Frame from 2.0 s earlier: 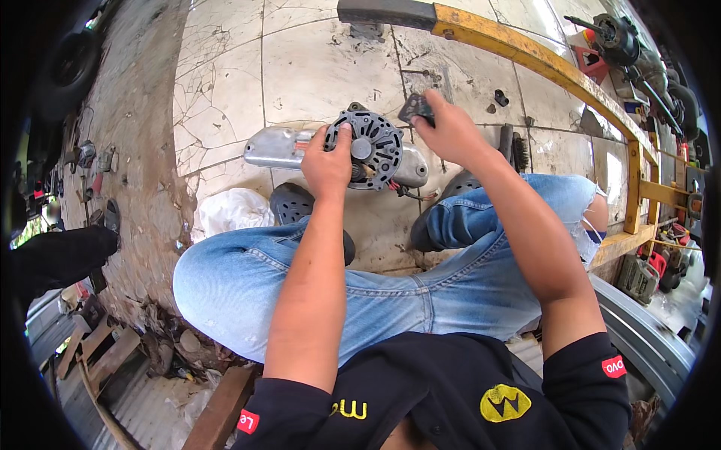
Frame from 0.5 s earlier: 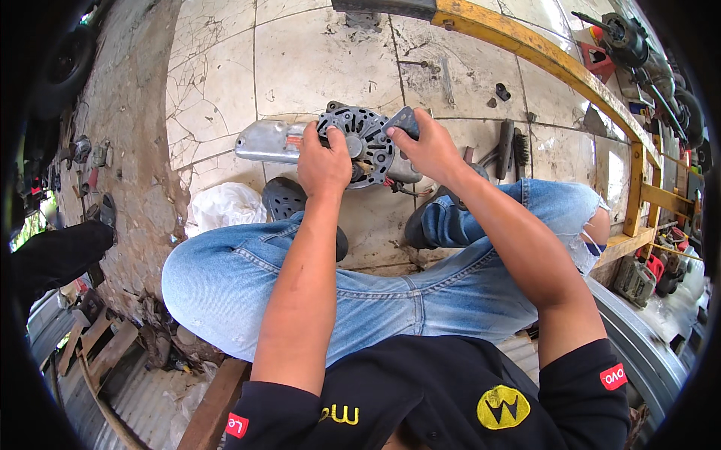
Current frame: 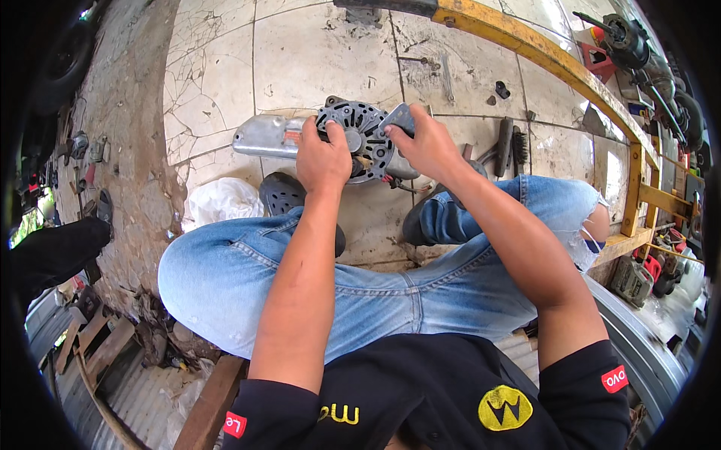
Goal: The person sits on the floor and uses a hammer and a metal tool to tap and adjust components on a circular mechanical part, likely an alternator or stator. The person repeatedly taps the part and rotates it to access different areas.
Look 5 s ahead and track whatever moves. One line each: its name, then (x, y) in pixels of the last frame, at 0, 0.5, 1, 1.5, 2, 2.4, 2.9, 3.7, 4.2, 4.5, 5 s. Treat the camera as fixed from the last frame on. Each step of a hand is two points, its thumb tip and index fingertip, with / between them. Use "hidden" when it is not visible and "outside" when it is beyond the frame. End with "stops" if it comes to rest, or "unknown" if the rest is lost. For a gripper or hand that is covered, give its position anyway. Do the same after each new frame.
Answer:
flat metal scraper: (401, 123) (412, 126) (412, 131) (410, 130) (413, 138) (411, 132) (408, 132) stops
left hand: (330, 122)/(310, 120) (330, 121)/(315, 119) (337, 115)/(320, 117) (339, 115)/(319, 116) (338, 115)/(318, 119) (336, 115)/(317, 119) (337, 114)/(317, 121) (340, 112)/(320, 118) stops
right hand: (389, 129)/(409, 127) (398, 134)/(407, 137) (398, 139)/(407, 140) (394, 136)/(411, 138) (398, 147)/(412, 148) (395, 141)/(412, 138) (395, 145)/(401, 118) (397, 146)/(398, 119) stops

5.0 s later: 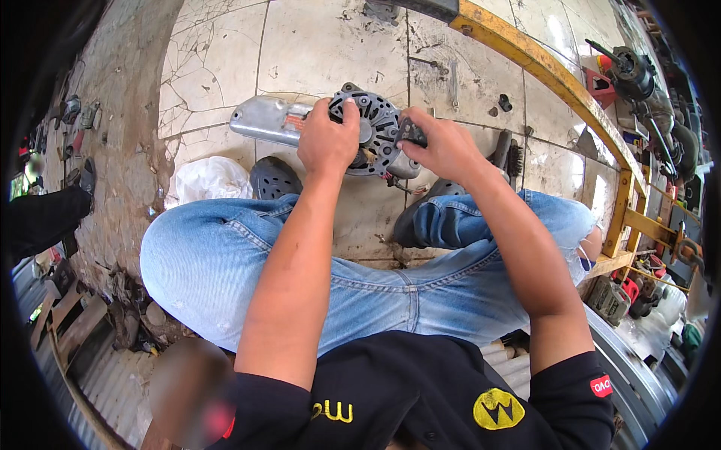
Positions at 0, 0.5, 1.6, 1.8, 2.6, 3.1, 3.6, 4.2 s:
flat metal scraper: (412, 133) (413, 132) (416, 131) (416, 130) (428, 121) (417, 135) stops
right hand: (403, 145)/(405, 119) (404, 143)/(408, 119) (405, 141)/(413, 120) (405, 140)/(414, 120) (413, 127)/(426, 107) (402, 143)/(417, 137) (401, 144)/(416, 134) (401, 141)/(417, 129)

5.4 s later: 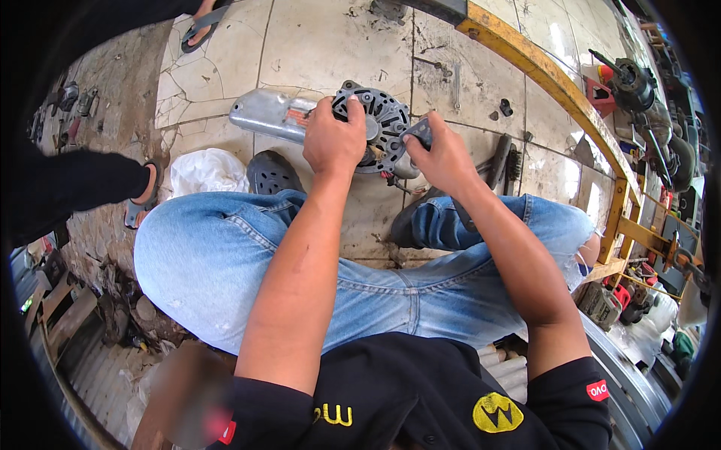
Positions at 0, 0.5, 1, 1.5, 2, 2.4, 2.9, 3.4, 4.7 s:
flat metal scraper: (420, 134) (415, 134) (414, 133) (416, 135) (417, 133) (423, 130) (427, 128) (463, 125) (422, 126)
reddish-brown sandpaper piece: hidden hidden hidden hidden hidden hidden hidden (495, 179) (443, 119)
right hand: (407, 139)/(423, 132) (403, 141)/(418, 132) (402, 141)/(420, 133) (404, 141)/(420, 135) (404, 142)/(419, 133) (410, 138)/(425, 128) (411, 135)/(426, 134) (449, 97)/(455, 99) (437, 97)/(440, 103)

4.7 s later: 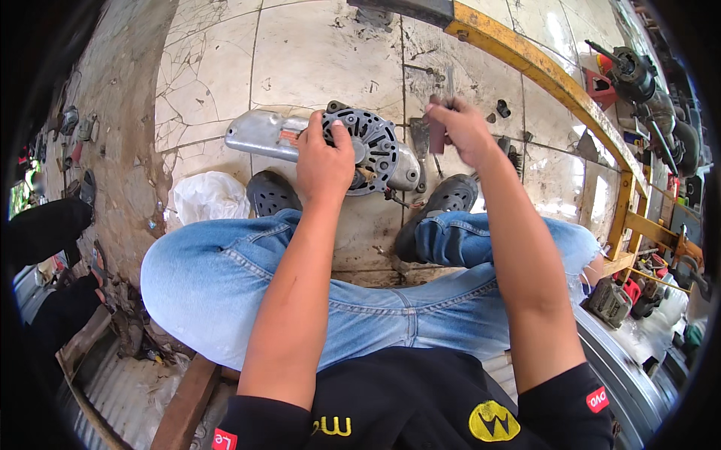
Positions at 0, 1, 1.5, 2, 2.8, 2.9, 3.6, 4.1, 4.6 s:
reddish-brown sandpaper piece: (436, 128) (412, 148) (411, 153) (443, 126) (428, 142) (424, 142) (412, 158) stops
right hand: (428, 106)/(432, 112) (407, 145)/(412, 156) (405, 143)/(416, 151) (438, 123)/(440, 128) (419, 137)/(418, 139) (415, 134)/(415, 138) (402, 147)/(416, 158) (397, 149)/(415, 154) (398, 153)/(416, 154)

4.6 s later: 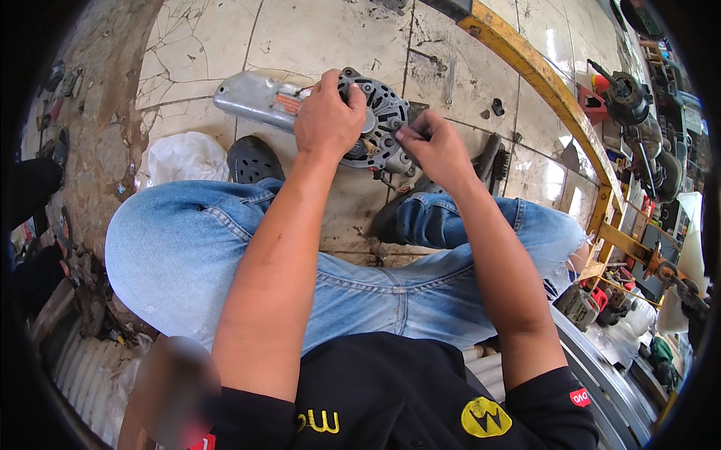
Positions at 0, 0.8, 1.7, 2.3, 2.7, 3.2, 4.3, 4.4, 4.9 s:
reddish-brown sandpaper piece: (410, 137) (413, 148) (414, 139) (413, 121) (411, 122) (427, 85) (412, 132) (409, 123) (406, 131)
right hand: (399, 131)/(416, 134) (415, 121)/(413, 128) (415, 118)/(413, 121) (408, 122)/(418, 125) (406, 121)/(415, 126) (421, 85)/(430, 92) (407, 125)/(416, 130) (407, 120)/(415, 125) (403, 126)/(409, 131)

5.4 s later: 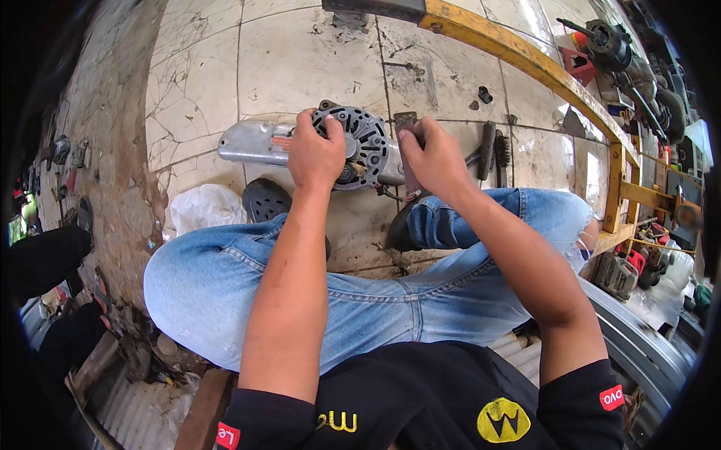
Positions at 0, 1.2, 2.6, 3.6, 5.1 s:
reddish-brown sandpaper piece: (408, 152) (405, 141) (382, 149) (399, 147) (397, 142)
right hand: (401, 137)/(410, 142) (402, 143)/(405, 141) (388, 158)/(391, 153) (392, 149)/(404, 153) (396, 139)/(404, 145)

